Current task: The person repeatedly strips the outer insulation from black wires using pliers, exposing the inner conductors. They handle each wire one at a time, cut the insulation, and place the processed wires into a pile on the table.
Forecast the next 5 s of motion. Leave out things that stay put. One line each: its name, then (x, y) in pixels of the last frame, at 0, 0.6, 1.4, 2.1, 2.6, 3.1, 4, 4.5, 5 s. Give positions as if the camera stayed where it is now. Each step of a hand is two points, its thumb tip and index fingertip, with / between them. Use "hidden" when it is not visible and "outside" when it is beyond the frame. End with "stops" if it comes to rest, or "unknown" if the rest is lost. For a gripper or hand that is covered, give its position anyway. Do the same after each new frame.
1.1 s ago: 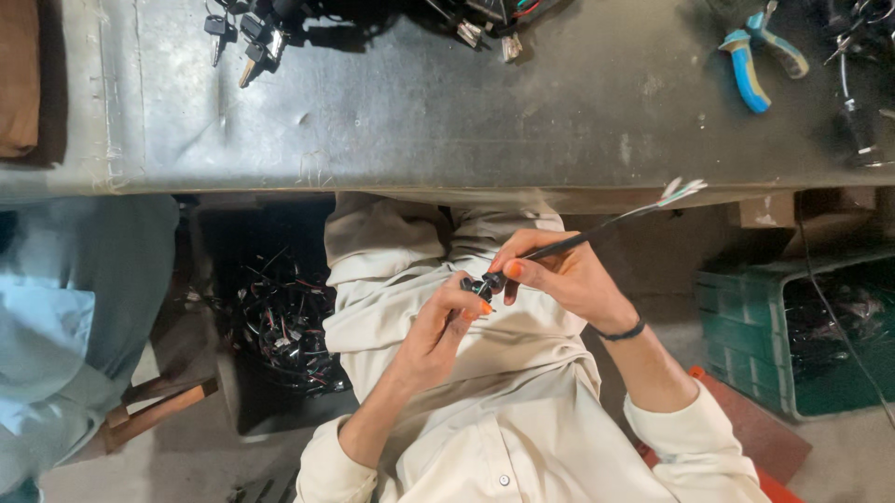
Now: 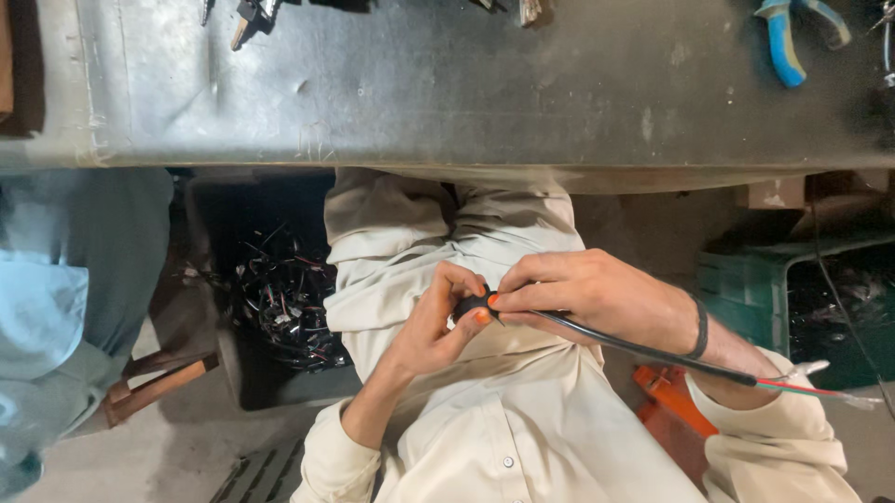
black switch with sleeved wire harness: (636, 349) (573, 245) (610, 235) (588, 199) (616, 234) (626, 237) (532, 161) (538, 165) (529, 167)
blue and yellow handled pliers: (792, 28) (792, 28) (792, 28) (792, 28) (792, 28) (792, 28) (515, 279) (519, 247) (516, 246)
left hand: (484, 313)/(471, 290) (502, 296)/(491, 267) (523, 297)/(540, 276) (502, 282)/(485, 228) (502, 301)/(489, 258) (498, 291)/(479, 251) (477, 251)/(463, 225) (487, 273)/(471, 245) (477, 260)/(461, 233)
right hand: (527, 324)/(499, 306) (520, 295)/(507, 281) (538, 306)/(520, 283) (554, 257)/(536, 236) (537, 272)/(537, 259) (579, 214)/(580, 198) (529, 314)/(522, 286) (528, 263)/(495, 230) (509, 261)/(500, 233)

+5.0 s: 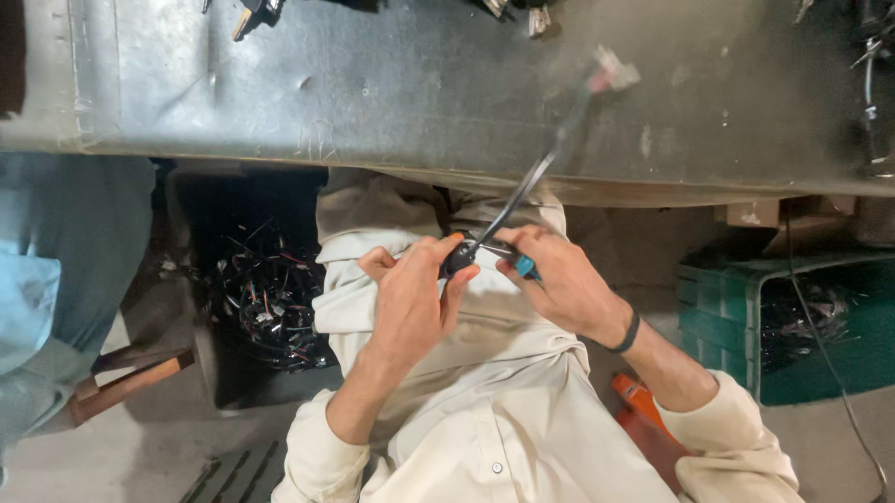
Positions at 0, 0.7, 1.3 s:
black switch with sleeved wire harness: (531, 179) (504, 150) (515, 155)
left hand: (474, 271)/(459, 242) (458, 249)/(444, 224) (466, 258)/(449, 230)

